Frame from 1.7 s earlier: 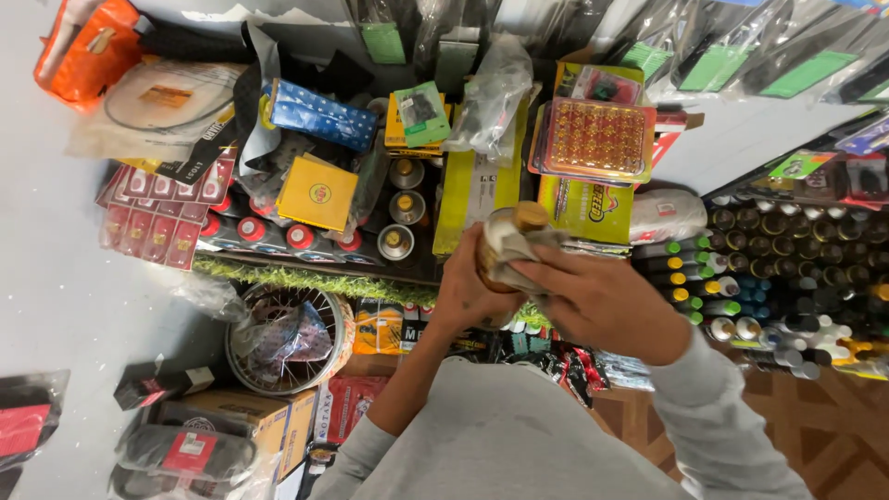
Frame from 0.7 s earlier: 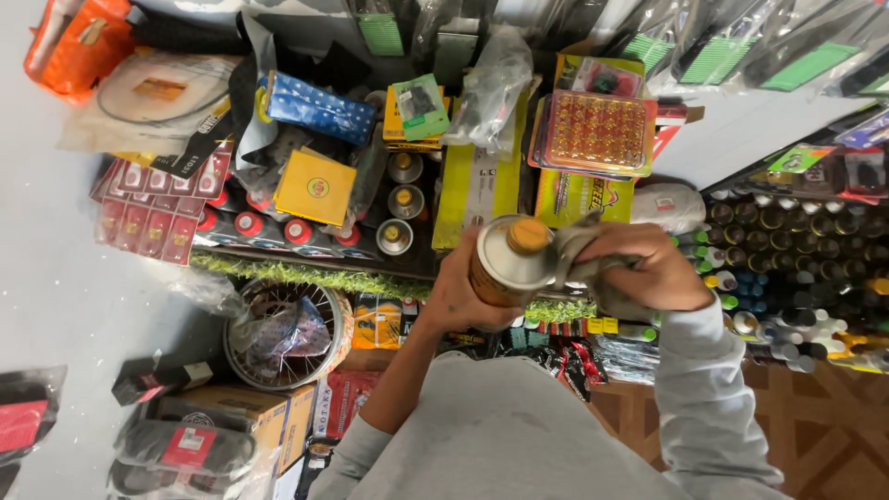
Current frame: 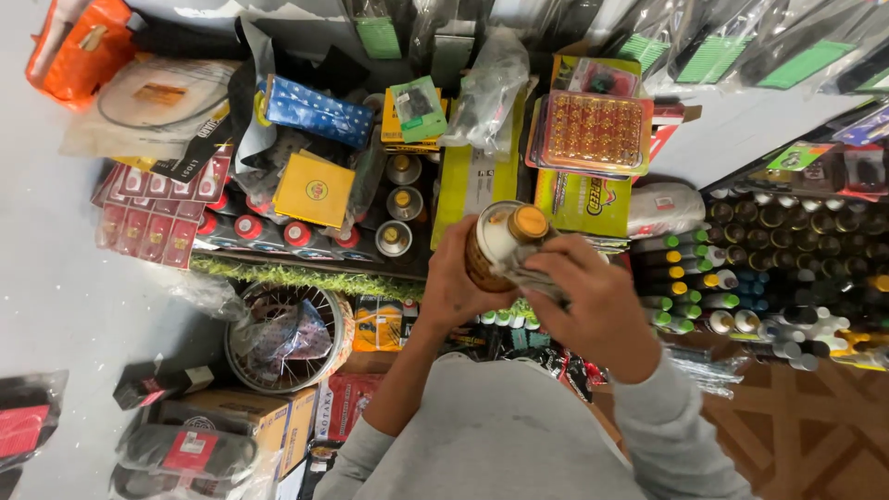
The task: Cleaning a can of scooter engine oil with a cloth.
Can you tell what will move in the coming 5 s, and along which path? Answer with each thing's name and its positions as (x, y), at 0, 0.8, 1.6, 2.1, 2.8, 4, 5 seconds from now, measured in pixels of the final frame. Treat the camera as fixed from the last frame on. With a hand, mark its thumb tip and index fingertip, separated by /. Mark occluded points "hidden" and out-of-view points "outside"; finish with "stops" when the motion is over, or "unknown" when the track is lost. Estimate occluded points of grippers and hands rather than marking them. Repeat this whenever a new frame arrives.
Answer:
gold scooter oil can: (501, 250) (506, 271) (538, 305) (557, 319) (546, 282) (522, 285) (528, 268)
gray crumpled cloth: (533, 269) (570, 263) (606, 264) (578, 255) (585, 236) (528, 231) (577, 226)
left hand: (521, 290)/(481, 213) (524, 320)/(510, 225) (520, 354)/(549, 264) (528, 367)/(553, 287) (532, 333)/(535, 243) (530, 333)/(527, 237) (528, 322)/(518, 227)
right hand: (522, 290)/(524, 270) (561, 270)/(558, 257) (597, 269)/(584, 255) (589, 266)/(565, 259) (589, 248)/(573, 240) (545, 265)/(536, 270) (605, 183)/(528, 189)

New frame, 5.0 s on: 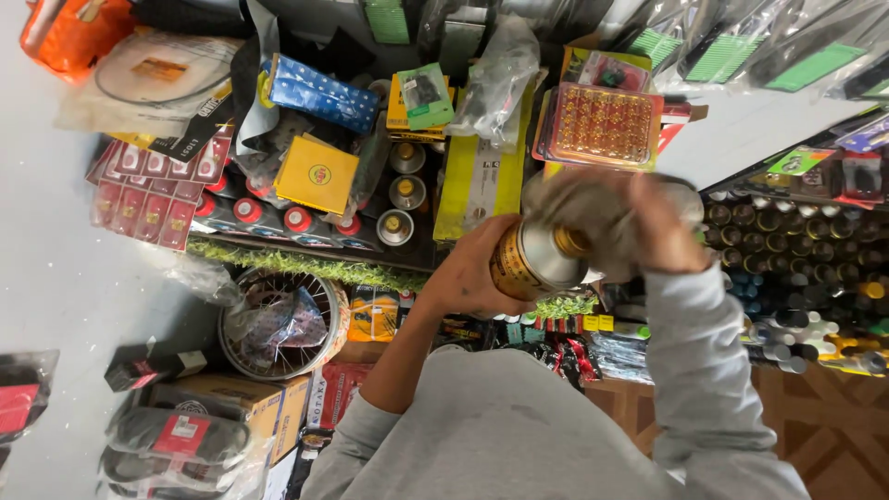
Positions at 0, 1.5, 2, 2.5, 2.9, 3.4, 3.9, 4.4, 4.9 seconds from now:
gold scooter oil can: (533, 260) (523, 249) (525, 266) (523, 248) (511, 234) (498, 219) (518, 247) (542, 279) (526, 263)
gray crumpled cloth: (590, 217) (545, 206) (556, 220) (594, 198) (557, 231) (531, 224) (559, 235) (607, 232) (578, 253)
left hand: (533, 313)/(524, 218) (544, 286)/(507, 210) (539, 313)/(522, 230) (547, 282)/(507, 203) (540, 274)/(494, 200) (535, 256)/(489, 198) (547, 283)/(517, 215) (540, 298)/(538, 247) (554, 304)/(528, 209)
right hand: (621, 173)/(540, 178) (517, 195)/(527, 189) (525, 229)/(524, 208) (650, 135)/(603, 166) (552, 214)/(560, 180) (504, 236)/(522, 198) (529, 228)/(542, 220) (610, 215)/(603, 217) (569, 246)/(575, 235)

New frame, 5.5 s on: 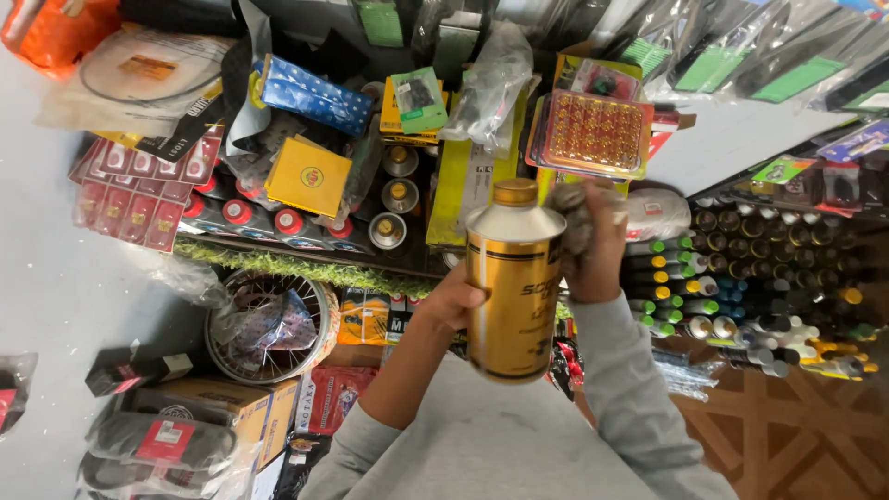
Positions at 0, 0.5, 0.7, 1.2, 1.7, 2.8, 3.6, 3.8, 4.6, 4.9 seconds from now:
gold scooter oil can: (513, 282) (508, 244) (510, 233) (523, 265) (513, 259) (514, 229) (520, 223) (508, 225) (492, 260) (486, 227)
gray crumpled cloth: (583, 219) (570, 255) (566, 254) (588, 229) (575, 220) (566, 229) (571, 238) (556, 258) (540, 229) (506, 268)
left hand: (487, 301)/(515, 257) (524, 284)/(478, 192) (523, 276)/(467, 193) (524, 327)/(498, 205) (509, 313)/(491, 217) (529, 269)/(487, 203) (496, 223)/(486, 200) (521, 254)/(482, 193) (478, 257)/(490, 236) (459, 235)/(482, 245)
right hand: (593, 190)/(582, 200) (531, 264)/(563, 199) (519, 258)/(564, 191) (583, 202)/(556, 161) (568, 203)/(543, 162) (541, 217)/(565, 161) (544, 238)/(560, 196) (522, 245)/(561, 192) (512, 273)/(501, 231) (483, 328)/(471, 279)

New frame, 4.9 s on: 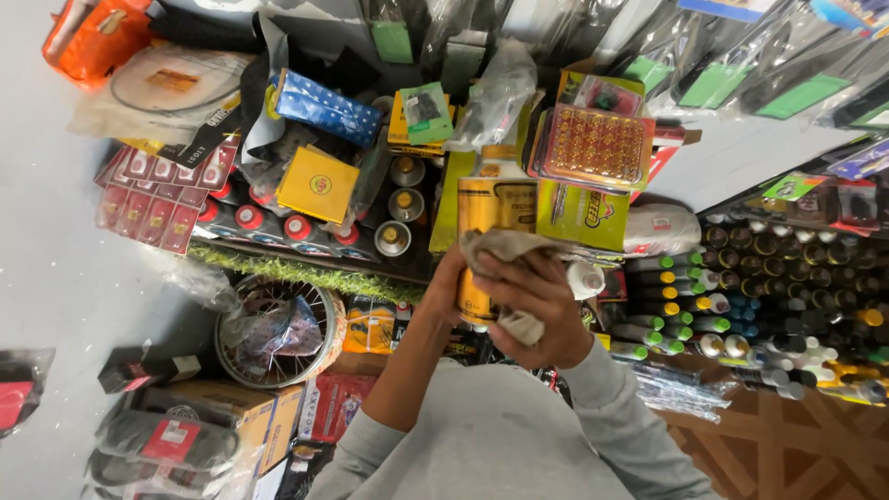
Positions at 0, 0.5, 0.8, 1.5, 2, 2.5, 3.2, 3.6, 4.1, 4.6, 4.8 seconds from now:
gold scooter oil can: (495, 231) (523, 246) (532, 230) (526, 247) (535, 254) (549, 247) (514, 302) (509, 308) (500, 294) (487, 306) (477, 312)
gray crumpled cloth: (511, 267) (579, 254) (586, 252) (589, 254) (598, 249) (617, 248) (595, 250) (569, 268) (550, 269) (502, 307) (484, 319)
left hand: (468, 238)/(490, 249) (503, 242)/(494, 209) (548, 243)/(501, 182) (526, 278)/(497, 203) (531, 284)/(504, 207) (564, 289)/(521, 203) (517, 345)/(498, 255) (506, 358)/(507, 269) (503, 347)/(492, 262) (500, 347)/(483, 266) (487, 354)/(477, 286)
right hand: (488, 325)/(477, 277) (568, 240)/(560, 211) (556, 236)/(583, 202) (563, 228)/(587, 199) (590, 219)/(577, 235) (581, 235)/(601, 188) (540, 279)/(549, 230) (534, 300)/(535, 255) (516, 294)/(527, 256) (477, 325)/(494, 295) (467, 332)/(483, 304)

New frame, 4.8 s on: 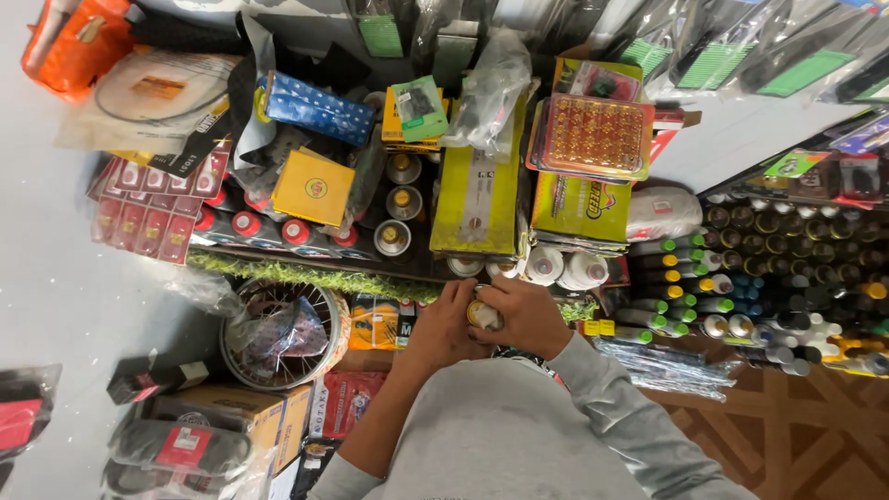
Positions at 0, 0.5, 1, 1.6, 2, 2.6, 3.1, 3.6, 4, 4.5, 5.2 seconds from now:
gold scooter oil can: (479, 310) (441, 307) (422, 261) (427, 258) (435, 258) (435, 250) (432, 249) stops
gray crumpled cloth: (486, 317) (489, 321) (503, 337) (504, 340) (505, 340) (507, 343) (506, 345) (507, 343) (508, 340) (509, 338) (514, 336)
left hand: (491, 351)/(478, 283) (459, 332)/(428, 289) (445, 276)/(406, 248) (451, 269)/(407, 245) (451, 274)/(417, 243) (454, 264)/(419, 241) (446, 260)/(422, 248) (444, 259)/(429, 254) (438, 256)/(402, 259) (486, 278)/(464, 262) (483, 261)/(453, 257)
right hand: (469, 331)/(484, 302) (485, 336)/(481, 305) (501, 354)/(496, 330) (499, 356)/(495, 331) (500, 357)/(497, 331) (502, 360)/(498, 335) (500, 360)/(497, 335) (499, 360)/(499, 336) (501, 358)/(499, 330) (502, 355)/(499, 330) (507, 352)/(504, 328)

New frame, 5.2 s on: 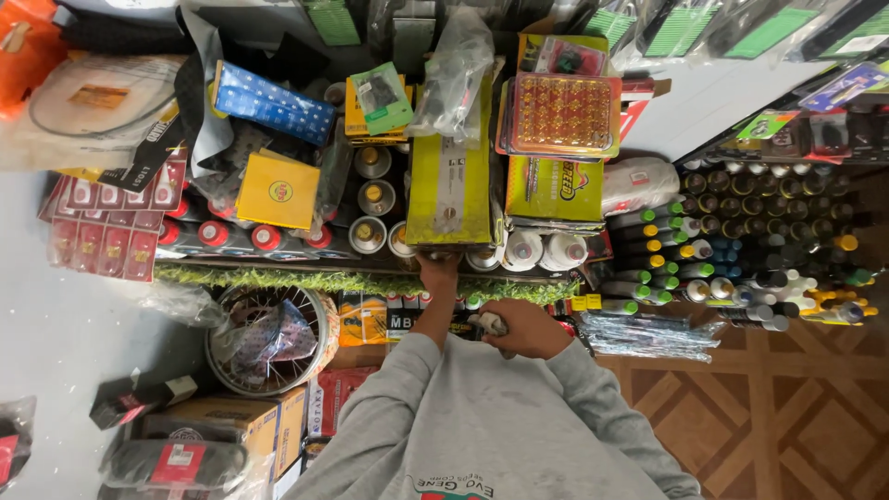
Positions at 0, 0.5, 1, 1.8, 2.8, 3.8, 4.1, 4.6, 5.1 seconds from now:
gray crumpled cloth: (490, 324) (501, 327) (506, 327) (574, 297) (593, 366) (583, 363) (581, 362) (573, 343) hidden
gold scooter oil can: (439, 254) (444, 254) (446, 254) (444, 255) (440, 259) (440, 264) (435, 268) (424, 307) (487, 296)
left hand: (457, 250)/(426, 249) (457, 249)/(428, 247) (450, 254)/(434, 245) (451, 252)/(433, 245) (452, 253)/(420, 246) (448, 268)/(429, 269) (440, 272)/(423, 267) (435, 310)/(410, 307) (440, 317)/(422, 285)
right hand: (485, 341)/(480, 317) (495, 344)/(491, 320) (498, 345)/(496, 320) (553, 314)/(561, 289) (577, 364)/(579, 370) (567, 368)/(570, 370) (563, 366)/(568, 369) (552, 349)/(558, 345) (556, 256)/(538, 258)

